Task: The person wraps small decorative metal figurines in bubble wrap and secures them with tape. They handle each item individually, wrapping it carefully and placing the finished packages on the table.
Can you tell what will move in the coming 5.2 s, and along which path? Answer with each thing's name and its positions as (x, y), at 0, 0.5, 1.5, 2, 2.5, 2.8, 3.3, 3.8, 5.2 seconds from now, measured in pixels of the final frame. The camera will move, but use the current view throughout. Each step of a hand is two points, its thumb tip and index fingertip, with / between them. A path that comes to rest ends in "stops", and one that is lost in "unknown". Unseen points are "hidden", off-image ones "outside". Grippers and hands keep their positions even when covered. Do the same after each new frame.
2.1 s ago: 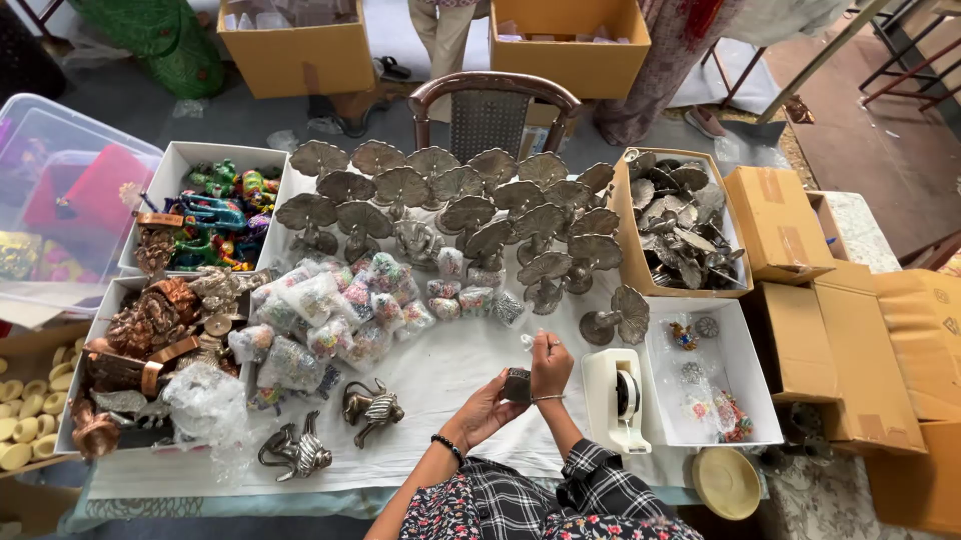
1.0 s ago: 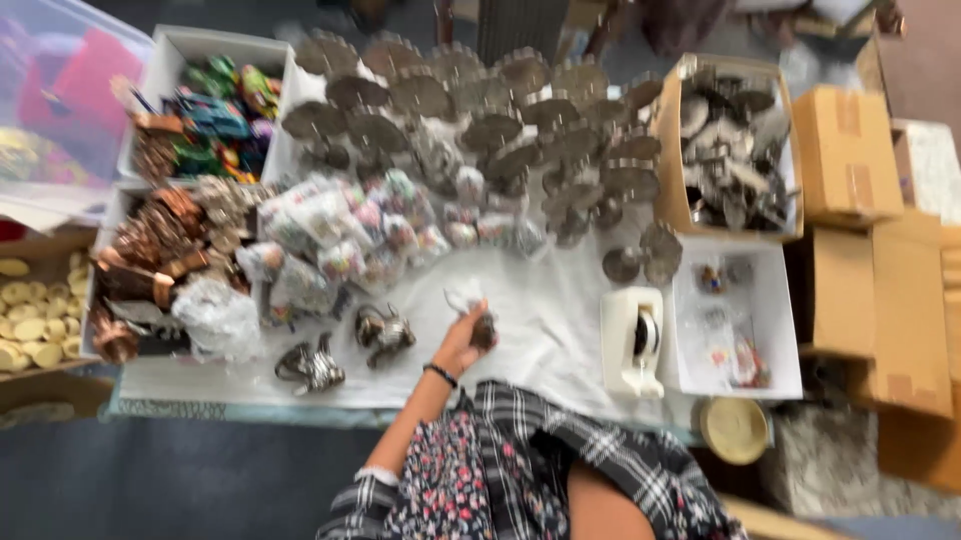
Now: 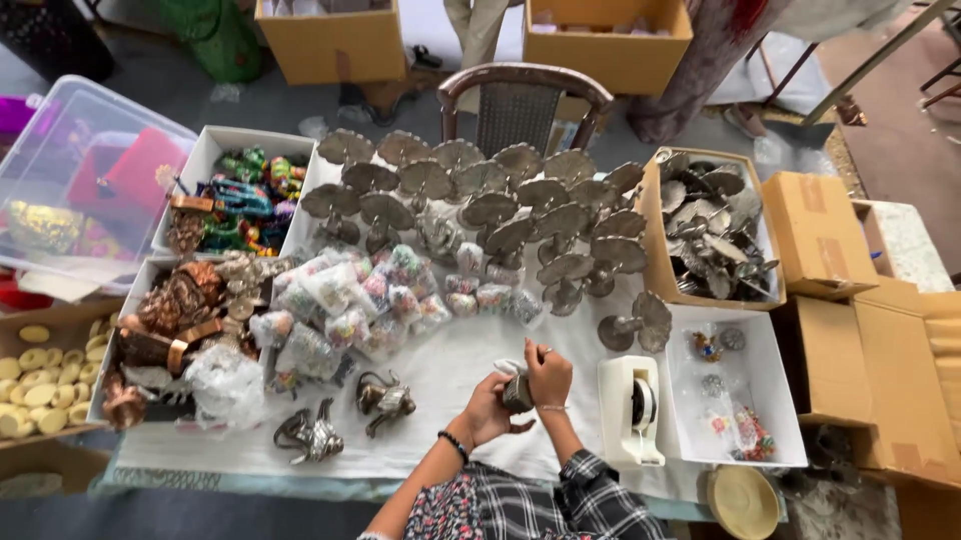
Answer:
small dark metal trinket box: (517, 395) (511, 382) (501, 358) (490, 359) hidden hidden hidden hidden hidden
small white wiping cloth: (510, 368) (477, 377) (558, 313) (491, 331) (495, 357) (497, 337) (497, 338) (501, 358) (441, 426)
left hand: (511, 373)/(525, 386) (484, 367)/(508, 367) (494, 332)/(512, 328) (479, 335)/(495, 333) (501, 339)/(523, 334) (502, 343)/(523, 335) (502, 341)/(519, 340) (500, 346)/(521, 346) (425, 409)/(442, 402)
right hand: (525, 339)/(530, 359) (484, 365)/(484, 353) (561, 315)/(542, 320) (496, 339)/(495, 326) (499, 335)/(501, 316) (497, 327)/(509, 303) (515, 334)/(509, 324) (507, 337)/(511, 318) (441, 413)/(435, 404)

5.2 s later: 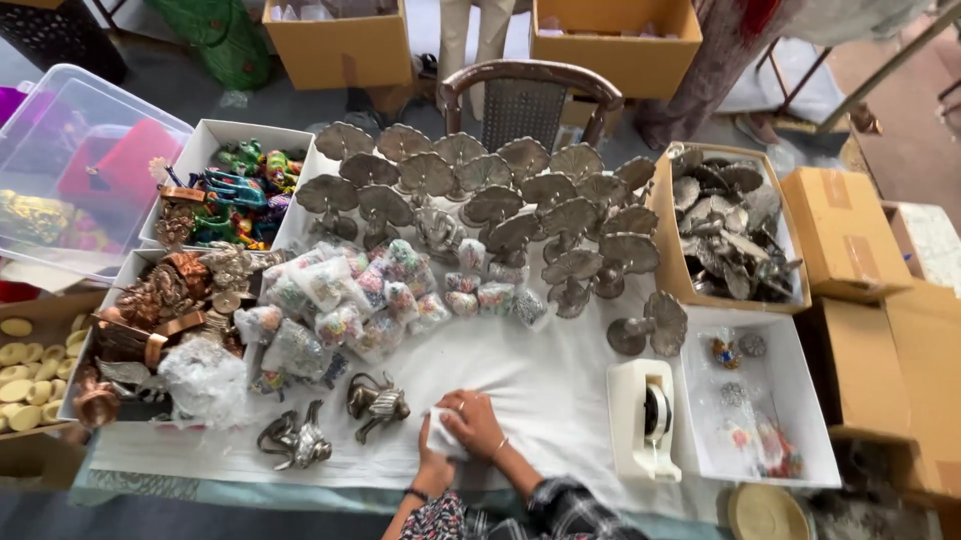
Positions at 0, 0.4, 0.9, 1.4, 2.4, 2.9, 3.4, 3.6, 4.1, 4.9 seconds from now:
small dark metal trinket box: hidden hidden hidden (482, 386) (472, 397) (497, 405) (502, 408) (509, 400) (506, 404) (513, 413)
small white wiping cloth: (443, 432) (436, 443) (452, 372) (468, 362) (472, 372) (488, 386) (505, 400) (531, 411) (515, 416) (526, 438)
left hand: (428, 416)/(445, 410) (420, 420)/(439, 411) (449, 355)/(475, 342) (469, 355)/(486, 347) (461, 371)/(480, 370) (503, 416)/(493, 392) (484, 407)/(496, 380) (494, 420)/(493, 373) (507, 415)/(508, 387) (512, 428)/(508, 395)
right hand: (443, 418)/(437, 410) (438, 422)/(430, 416) (457, 356)/(453, 337) (467, 341)/(470, 357) (477, 347)/(473, 355) (517, 354)/(517, 360) (519, 402)/(520, 389) (538, 404)/(540, 395) (523, 422)/(510, 410) (530, 440)/(524, 429)

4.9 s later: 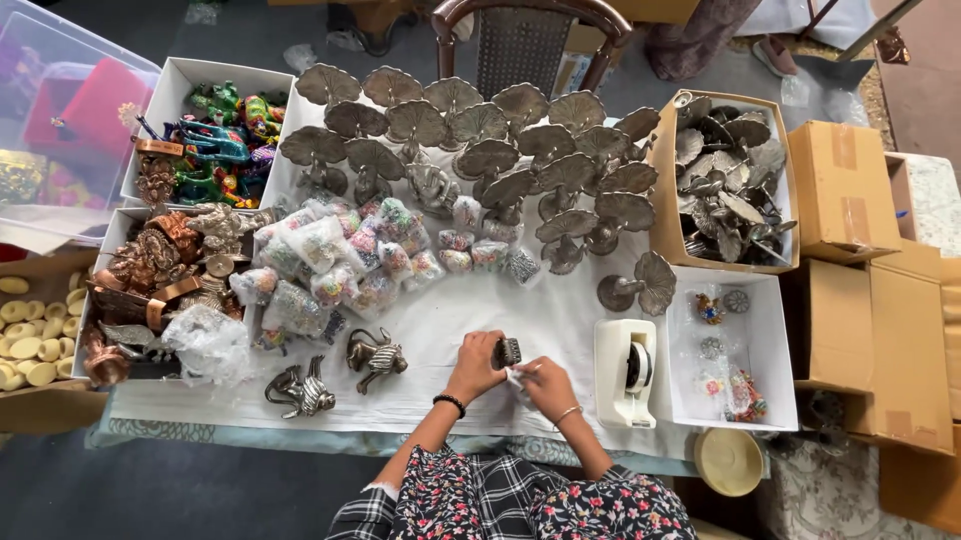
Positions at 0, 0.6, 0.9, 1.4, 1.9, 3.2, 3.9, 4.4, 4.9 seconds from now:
small white wiping cloth: (518, 376) (525, 358) (506, 338) (531, 338) (523, 374) (544, 373) (521, 345) (510, 339) (553, 330)
left hand: (505, 367)/(502, 335) (505, 356)/(498, 331) (492, 348)/(491, 328) (506, 361)/(494, 309) (507, 356)/(497, 322) (523, 366)/(503, 348) (501, 359)/(495, 337) (512, 343)/(517, 340) (503, 359)/(490, 331)
right hand: (522, 379)/(516, 368) (535, 354)/(535, 340) (516, 350)/(496, 337) (539, 347)/(527, 334) (532, 389)/(517, 373) (553, 373)/(544, 363) (527, 355)/(516, 346) (527, 333)/(516, 328) (539, 333)/(568, 315)

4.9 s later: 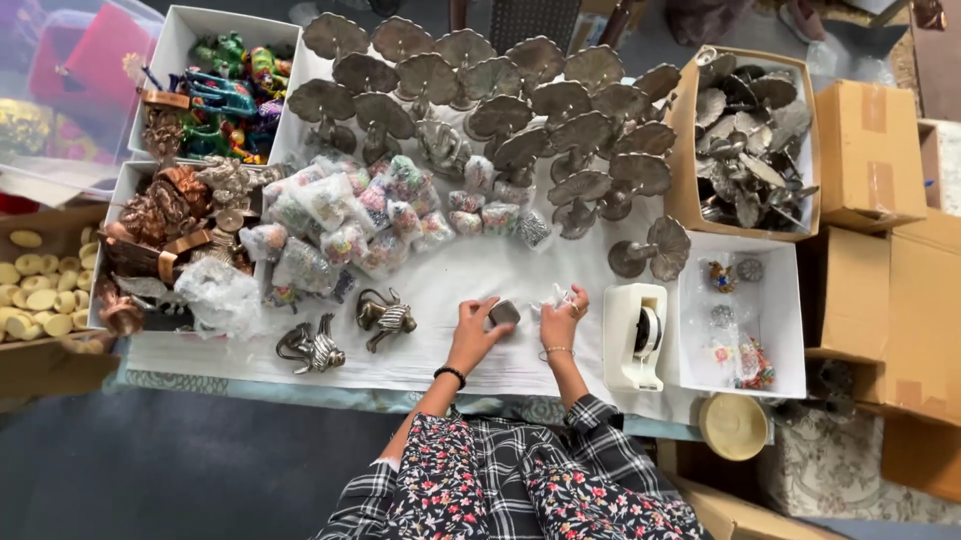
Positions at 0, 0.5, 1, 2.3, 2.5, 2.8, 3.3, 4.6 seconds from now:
small dark metal trinket box: (503, 315) (497, 324) (487, 320) (492, 318) (489, 311) (479, 315) hidden hidden
small white wiping cloth: (560, 299) (517, 315) (497, 308) (509, 304) (541, 302) (500, 321) (477, 322) (470, 340)
left hand: (509, 326)/(497, 298) (500, 340)/(493, 309) (495, 331)/(491, 302) (496, 332)/(484, 308) (484, 316)/(484, 317) (468, 311)/(483, 324) (464, 315)/(474, 322) (463, 331)/(465, 343)
right hand: (545, 301)/(576, 284) (519, 323)/(514, 310) (498, 330)/(491, 317) (503, 319)/(494, 309) (535, 307)/(528, 296) (504, 311)/(494, 296) (481, 305)/(475, 290) (478, 326)/(475, 315)

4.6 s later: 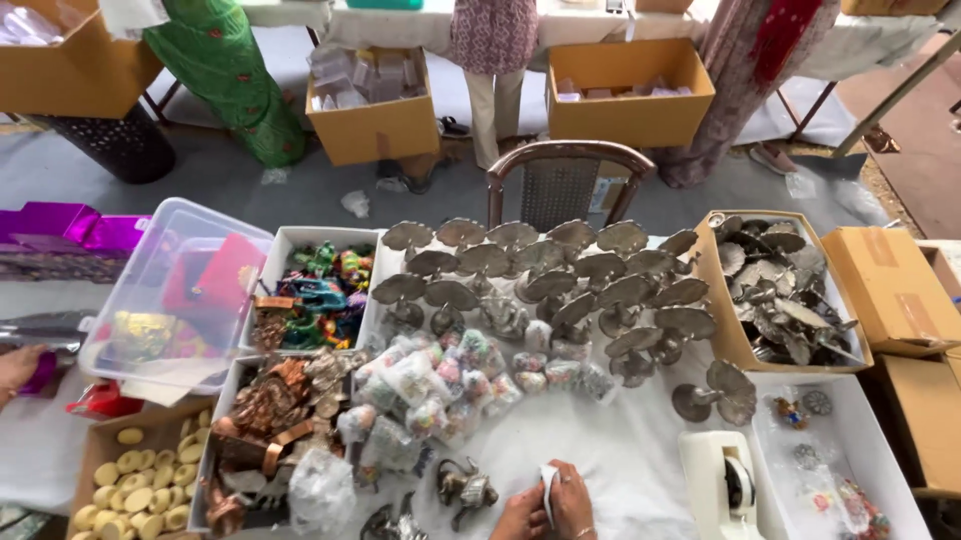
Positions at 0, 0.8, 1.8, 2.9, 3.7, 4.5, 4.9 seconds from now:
small dark metal trinket box: hidden (542, 462) hidden (568, 462) (576, 459) hidden hidden
small white wiping cloth: (548, 488) (552, 464) (552, 422) (570, 426) (571, 428) (559, 435) (562, 445)
left hand: (538, 478)/(542, 492) (543, 467)/(552, 475) (541, 408)/(560, 412) (554, 438)/(562, 444) (557, 429)/(572, 433) (552, 435)/(567, 444) (563, 450)/(569, 458)
right hand: (554, 471)/(549, 459) (562, 444)/(549, 441) (564, 410)/(552, 406) (582, 425)/(577, 424) (573, 421)/(565, 422) (566, 432)/(556, 429) (569, 445)/(566, 445)

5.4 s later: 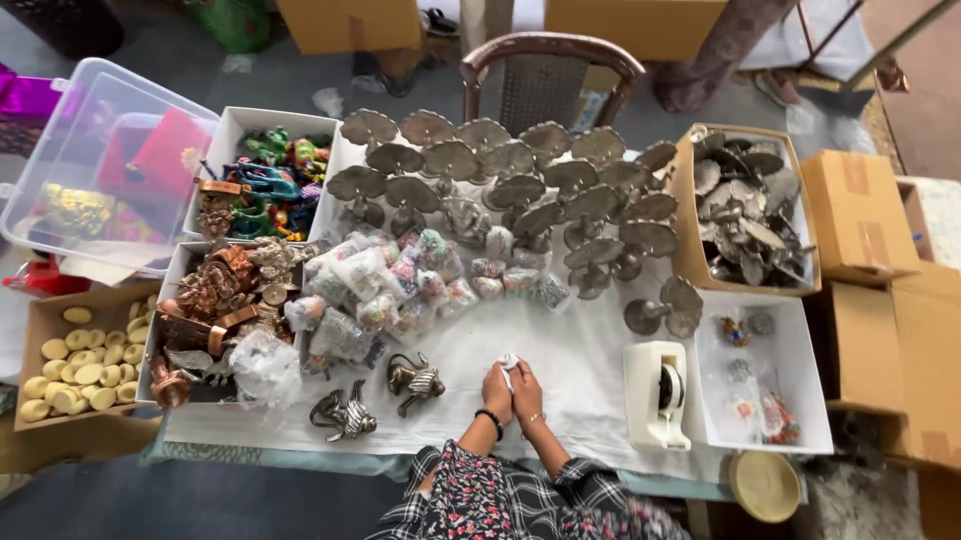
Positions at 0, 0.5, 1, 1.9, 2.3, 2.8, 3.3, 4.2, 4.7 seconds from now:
small dark metal trinket box: hidden hidden hidden hidden hidden hidden (527, 362) (525, 369) (492, 368)
small white wiping cloth: (508, 364) (500, 364) (499, 370) (491, 379) (484, 361) (495, 355) (538, 324) (531, 346) hidden
left hand: (496, 360)/(511, 361) (490, 361)/(505, 366) (490, 361)/(503, 366) (486, 364)/(502, 368) (482, 350)/(505, 351) (481, 333)/(502, 338) (513, 327)/(532, 338) (516, 338)/(526, 350) (498, 353)/(500, 343)
right hand: (513, 366)/(510, 357) (506, 365)/(505, 356) (504, 367)/(504, 357) (493, 374)/(496, 361) (491, 359)/(487, 341) (507, 347)/(496, 335) (544, 315)/(534, 324) (539, 336)/(535, 342) (731, 343)/(731, 343)

